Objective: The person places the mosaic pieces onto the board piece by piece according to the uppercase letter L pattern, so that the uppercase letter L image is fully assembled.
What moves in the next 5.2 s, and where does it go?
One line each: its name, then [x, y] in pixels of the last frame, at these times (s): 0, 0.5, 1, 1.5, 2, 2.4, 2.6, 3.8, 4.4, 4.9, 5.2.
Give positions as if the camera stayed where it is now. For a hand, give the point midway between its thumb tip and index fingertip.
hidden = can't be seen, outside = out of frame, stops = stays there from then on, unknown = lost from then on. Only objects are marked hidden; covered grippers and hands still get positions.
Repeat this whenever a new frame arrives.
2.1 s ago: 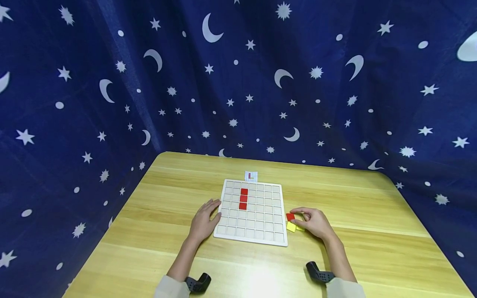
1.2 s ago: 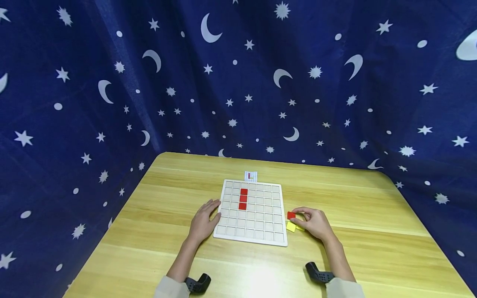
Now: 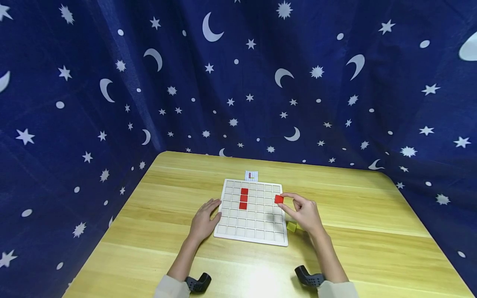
red square mosaic tile: [279, 199] [271, 198] [259, 200] [248, 205] [243, 209] stops
right hand: [286, 203] [278, 202] [265, 204] [254, 208] [249, 212] stops

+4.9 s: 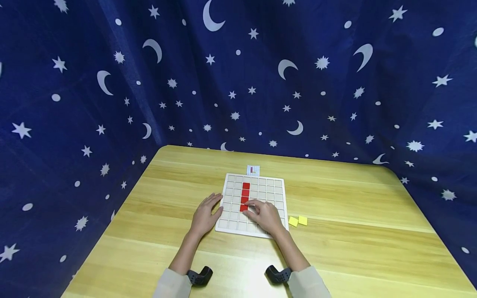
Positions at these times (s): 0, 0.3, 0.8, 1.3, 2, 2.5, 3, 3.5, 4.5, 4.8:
right hand: [249, 210] [249, 210] [249, 210] [250, 210] [259, 220] [270, 222] [286, 222] [304, 221] [308, 224] [309, 224]

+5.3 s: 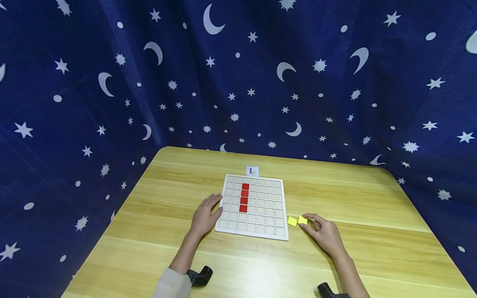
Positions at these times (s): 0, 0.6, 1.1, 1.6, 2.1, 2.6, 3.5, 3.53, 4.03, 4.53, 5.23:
yellow square mosaic tile: [303, 220] [302, 216] [299, 214] [295, 212] [282, 209] [270, 206] [258, 205] [257, 206] [254, 206] stops
right hand: [308, 224] [308, 221] [305, 218] [301, 215] [288, 212] [276, 210] [263, 209] [262, 209] [258, 210] stops

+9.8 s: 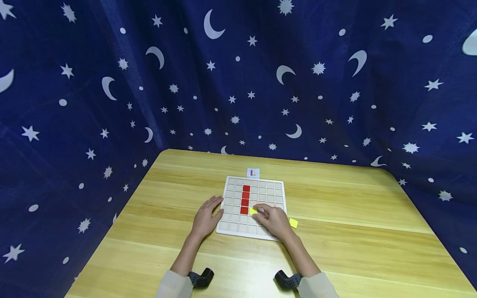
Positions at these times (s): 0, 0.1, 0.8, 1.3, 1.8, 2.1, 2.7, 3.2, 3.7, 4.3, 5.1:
yellow square mosaic tile: [294, 223] [294, 223] [294, 223] [294, 223] [294, 223] [294, 223] [293, 222] [294, 221] [295, 219] [293, 216] [288, 211]
right hand: [258, 214] [259, 214] [273, 215] [289, 218] [297, 221] [299, 223] [298, 226] [299, 225] [300, 223] [300, 220] [294, 214]

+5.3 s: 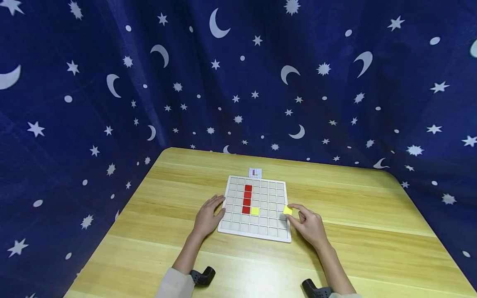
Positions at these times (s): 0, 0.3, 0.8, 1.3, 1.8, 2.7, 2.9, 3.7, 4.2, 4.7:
yellow square mosaic tile: [288, 211] [284, 210] [276, 208] [269, 208] [264, 211] stops
right hand: [294, 214] [290, 213] [282, 212] [273, 211] [268, 213] [268, 214] unknown

